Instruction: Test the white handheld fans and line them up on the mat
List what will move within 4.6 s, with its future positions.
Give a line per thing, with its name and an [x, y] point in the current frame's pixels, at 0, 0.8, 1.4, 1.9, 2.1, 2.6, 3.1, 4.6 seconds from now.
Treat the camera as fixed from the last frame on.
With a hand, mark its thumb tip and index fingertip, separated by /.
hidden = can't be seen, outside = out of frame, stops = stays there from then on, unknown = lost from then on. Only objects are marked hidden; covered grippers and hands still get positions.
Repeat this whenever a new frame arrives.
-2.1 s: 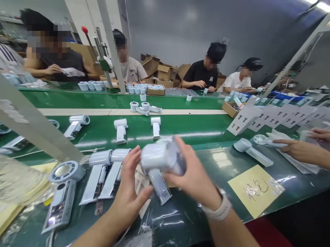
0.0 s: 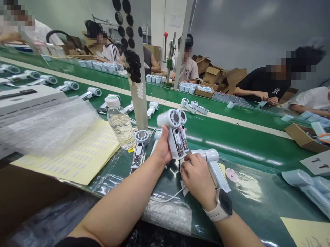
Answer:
white handheld fan: [172, 132] [172, 134] [173, 137] [172, 137] [174, 139] [173, 138] [169, 138] [179, 143]
white handheld fan: [181, 130] [183, 132] [188, 135] [187, 134] [189, 136] [187, 135] [186, 135] [192, 141]
white charging cable: [170, 198] [178, 203] [180, 199] [180, 200] [180, 200] [180, 200] [181, 197] [183, 199]
left hand: [164, 122]/[179, 130] [163, 123]/[178, 134] [166, 127]/[182, 140] [165, 127]/[181, 140] [167, 128]/[182, 141] [166, 128]/[182, 141] [162, 125]/[179, 140] [167, 131]/[185, 146]
right hand: [186, 162]/[183, 166] [186, 165]/[185, 165] [183, 164]/[185, 173] [183, 164]/[184, 176] [183, 164]/[185, 177] [183, 164]/[181, 174] [185, 162]/[186, 175] [207, 175]/[211, 186]

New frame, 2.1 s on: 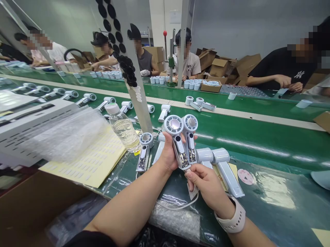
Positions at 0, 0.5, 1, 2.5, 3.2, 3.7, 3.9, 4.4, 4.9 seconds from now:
white handheld fan: [177, 140] [176, 140] [173, 140] [180, 145] [186, 153] [188, 153] [190, 154] [189, 154] [180, 152]
white handheld fan: [190, 137] [189, 137] [187, 136] [193, 143] [205, 152] [207, 153] [207, 154] [207, 154] [200, 152]
left hand: [165, 131]/[184, 143] [164, 131]/[183, 143] [160, 129]/[180, 143] [164, 134]/[186, 149] [169, 139]/[193, 157] [174, 136]/[195, 155] [175, 137]/[195, 156] [174, 138]/[194, 158] [168, 135]/[188, 155]
right hand: [185, 169]/[189, 182] [186, 167]/[184, 178] [188, 165]/[190, 179] [215, 178]/[220, 190] [201, 160]/[199, 149] [201, 160]/[199, 154] [200, 160]/[199, 152] [204, 158]/[200, 151] [197, 160]/[191, 159]

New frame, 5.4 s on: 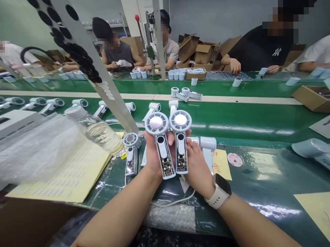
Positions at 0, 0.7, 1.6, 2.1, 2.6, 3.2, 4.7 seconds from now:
white handheld fan: [161, 143] [178, 148] [177, 152] [191, 147] [183, 139] stops
white handheld fan: [180, 140] [194, 149] [195, 154] [205, 126] [208, 138] [205, 139] [206, 141]
small white wiping cloth: [185, 180] [209, 137] [210, 146] [187, 175] stops
left hand: [146, 130]/[170, 146] [167, 132]/[184, 153] [164, 135]/[183, 156] [187, 148]/[184, 136] [193, 154]/[187, 143] [192, 153]/[189, 140] [191, 147]/[187, 142]
right hand: [185, 156]/[174, 147] [214, 137]/[212, 138] [206, 145]/[205, 149] [199, 156]/[197, 136] [203, 151]/[200, 144] [199, 150]/[196, 146] [202, 146]/[199, 147]

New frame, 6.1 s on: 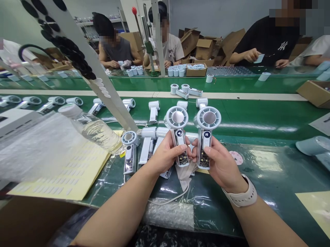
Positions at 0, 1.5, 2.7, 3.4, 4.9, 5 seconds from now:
white handheld fan: [179, 134] [184, 140] [188, 139] [191, 137] hidden [111, 159]
white handheld fan: [206, 136] [214, 143] [211, 140] [213, 138] hidden hidden
right hand: [202, 144]/[198, 143] [217, 135]/[207, 143] [212, 133]/[206, 128] [213, 133]/[207, 131] unknown

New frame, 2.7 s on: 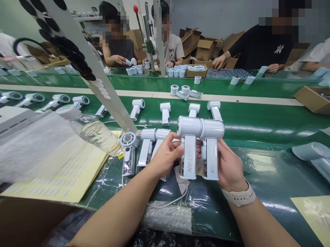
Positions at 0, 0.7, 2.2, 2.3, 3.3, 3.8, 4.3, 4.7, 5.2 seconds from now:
white handheld fan: [189, 144] [191, 142] hidden [111, 165] [285, 153] outside hidden hidden hidden
white handheld fan: [211, 145] [214, 143] hidden hidden [312, 156] outside hidden hidden hidden
white handheld fan: [215, 110] [215, 110] [215, 110] [215, 110] [215, 110] [215, 110] [208, 105] hidden hidden

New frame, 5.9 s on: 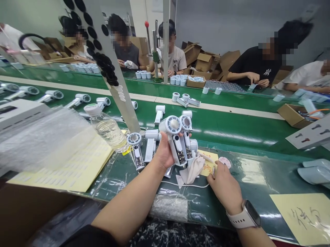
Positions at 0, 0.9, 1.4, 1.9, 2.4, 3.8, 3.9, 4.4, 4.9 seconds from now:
white handheld fan: [175, 139] [172, 141] [169, 141] [171, 143] [169, 143] [231, 182] [228, 177] [202, 184] [202, 184]
white handheld fan: [187, 134] [185, 139] [184, 138] [187, 140] [186, 140] [280, 178] [266, 176] [226, 167] [212, 172]
white charging cable: [186, 185] [177, 203] [178, 198] [177, 202] [177, 197] [165, 189] stops
left hand: [162, 130]/[181, 138] [161, 135]/[182, 145] [156, 133]/[178, 145] [159, 141]/[183, 150] [156, 136]/[180, 148] [217, 186]/[216, 169] [214, 185]/[214, 166] [84, 172]/[90, 171] [100, 157]/[102, 159]
right hand: [215, 173]/[213, 166] [185, 169]/[185, 181] [190, 169]/[189, 181] [192, 169]/[190, 182] [190, 164]/[189, 172] [261, 196]/[243, 172] [253, 197]/[237, 174] [219, 176]/[213, 176] [207, 181]/[199, 182]

